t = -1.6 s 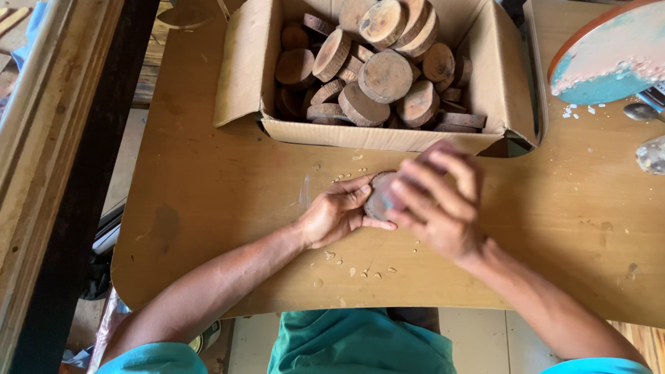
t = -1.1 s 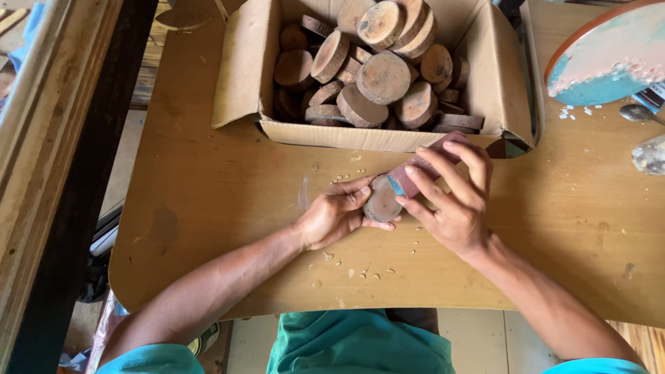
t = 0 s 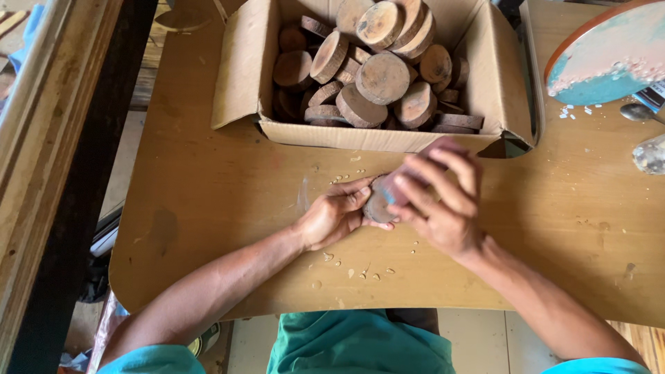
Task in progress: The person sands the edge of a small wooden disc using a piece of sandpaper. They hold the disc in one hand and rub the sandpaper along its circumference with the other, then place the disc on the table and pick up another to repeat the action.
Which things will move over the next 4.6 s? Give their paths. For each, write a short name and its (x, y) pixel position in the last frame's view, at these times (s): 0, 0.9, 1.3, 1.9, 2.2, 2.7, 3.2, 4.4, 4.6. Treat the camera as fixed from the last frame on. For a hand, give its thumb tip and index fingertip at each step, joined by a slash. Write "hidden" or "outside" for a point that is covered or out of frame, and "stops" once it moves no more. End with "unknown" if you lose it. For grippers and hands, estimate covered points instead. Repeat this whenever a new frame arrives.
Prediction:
maroon sanding block: (420, 172) (399, 187) (400, 183) (409, 175) (403, 180) (409, 176) (395, 189) (399, 187) (394, 190)
right hand: (390, 202)/(399, 177) (387, 232)/(383, 204) (383, 222)/(384, 194) (392, 222)/(390, 191) (389, 226)/(386, 196) (391, 220)/(388, 188) (381, 231)/(377, 202) stops

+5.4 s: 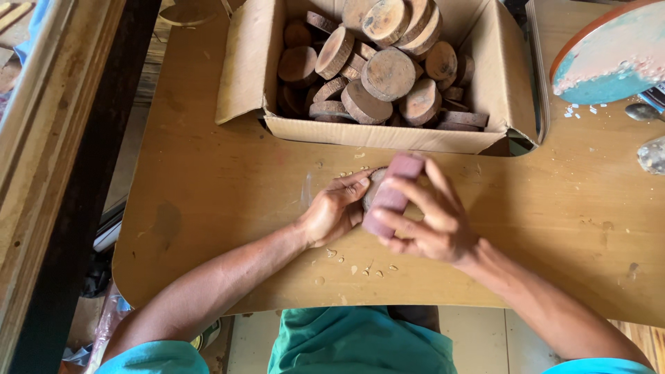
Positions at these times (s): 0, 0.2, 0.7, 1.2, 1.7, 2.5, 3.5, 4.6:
maroon sanding block: (394, 195) (422, 167) (410, 177) (406, 181) (401, 184) (400, 183) (400, 180) (408, 170)
right hand: (385, 236)/(379, 209) (398, 209)/(399, 178) (395, 218)/(393, 195) (389, 220)/(386, 194) (387, 222)/(385, 196) (390, 225)/(385, 197) (388, 220)/(386, 196) (388, 214)/(387, 188)

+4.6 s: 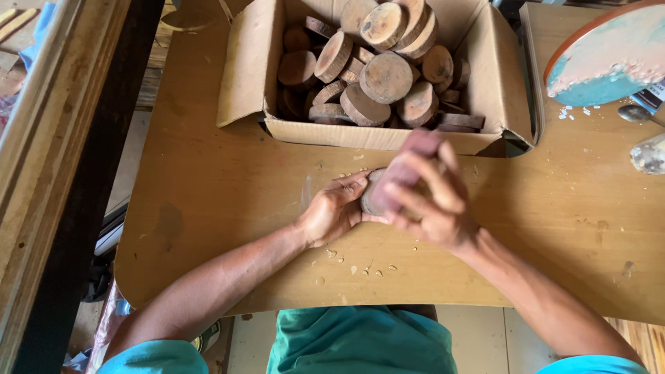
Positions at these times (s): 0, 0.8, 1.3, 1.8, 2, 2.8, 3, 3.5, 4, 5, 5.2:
maroon sanding block: (406, 171) (396, 181) (393, 184) (398, 177) (412, 164) (401, 177) (419, 164) (394, 184) (386, 200) (403, 179) (402, 176)
right hand: (387, 215)/(386, 189) (384, 221)/(381, 194) (383, 224)/(379, 200) (384, 220)/(383, 193) (391, 206)/(394, 175) (387, 217)/(385, 189) (395, 204)/(397, 175) (384, 226)/(380, 200) (383, 244)/(374, 218) (386, 220)/(392, 184) (385, 217)/(395, 181)

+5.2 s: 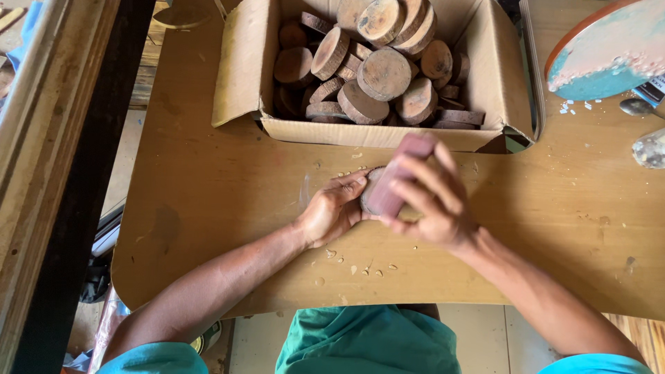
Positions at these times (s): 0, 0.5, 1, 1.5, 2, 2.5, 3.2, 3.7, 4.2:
maroon sanding block: (401, 176) (417, 159) (413, 166) (392, 185) (396, 182) (408, 175) (389, 206) (396, 186) (406, 181)
right hand: (385, 218)/(394, 181) (390, 203)/(405, 168) (389, 211)/(401, 175) (380, 225)/(386, 189) (383, 222)/(389, 189) (389, 217)/(396, 183) (381, 246)/(379, 213) (375, 224)/(383, 182) (380, 225)/(408, 181)

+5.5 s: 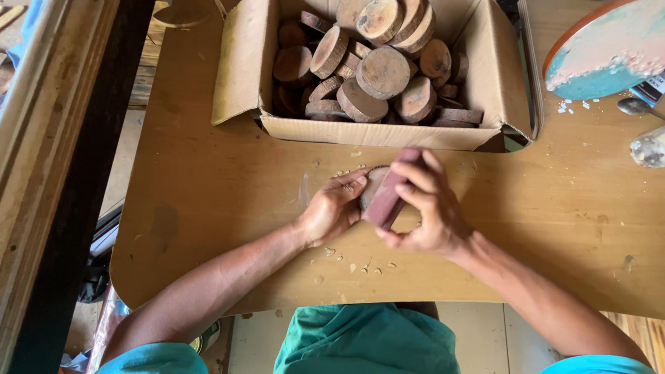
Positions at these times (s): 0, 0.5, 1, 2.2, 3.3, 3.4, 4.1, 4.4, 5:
maroon sanding block: (394, 188) (395, 187) (407, 176) (413, 168) (397, 180) (412, 169) (395, 182) (418, 167) (406, 174)
left hand: (364, 178)/(385, 167) (361, 176)/(383, 164) (359, 175)/(383, 163) (383, 219)/(386, 156) (385, 226)/(395, 166) (385, 224)/(393, 165) (382, 223)/(393, 162) (382, 224)/(395, 166) (384, 226)/(400, 167)
right hand: (375, 223)/(399, 182) (376, 223)/(401, 180) (385, 213)/(413, 170) (387, 202)/(417, 160) (374, 214)/(400, 169) (385, 202)/(415, 159) (375, 216)/(400, 172) (387, 199)/(421, 157) (381, 205)/(412, 164)

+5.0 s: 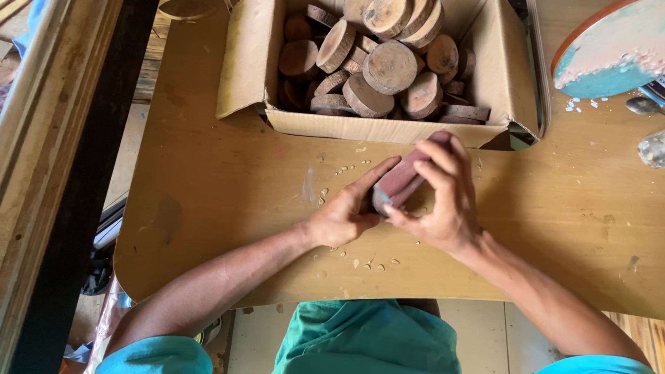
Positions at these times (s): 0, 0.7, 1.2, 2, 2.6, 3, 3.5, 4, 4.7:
round wooden disc: (390, 193) (389, 192) (389, 191) (387, 190) (389, 189) (390, 189) (387, 185) (386, 185) (382, 174)
maroon sanding block: (412, 170) (417, 166) (412, 174) (418, 166) (408, 171) (401, 175) (405, 179) (401, 200) (408, 184)
left hand: (388, 223)/(405, 164) (388, 224)/(402, 165) (384, 218)/(398, 159) (383, 215)/(396, 160) (385, 217)/(393, 156) (388, 220)/(394, 159) (383, 212)/(389, 149) (382, 214)/(388, 152) (370, 191)/(384, 155)
right hand: (386, 201)/(418, 160) (389, 200)/(419, 158) (386, 210)/(411, 166) (390, 204)/(419, 158) (384, 203)/(413, 161) (379, 211)/(405, 164) (385, 216)/(407, 171) (393, 242)/(399, 195) (404, 235)/(408, 176)

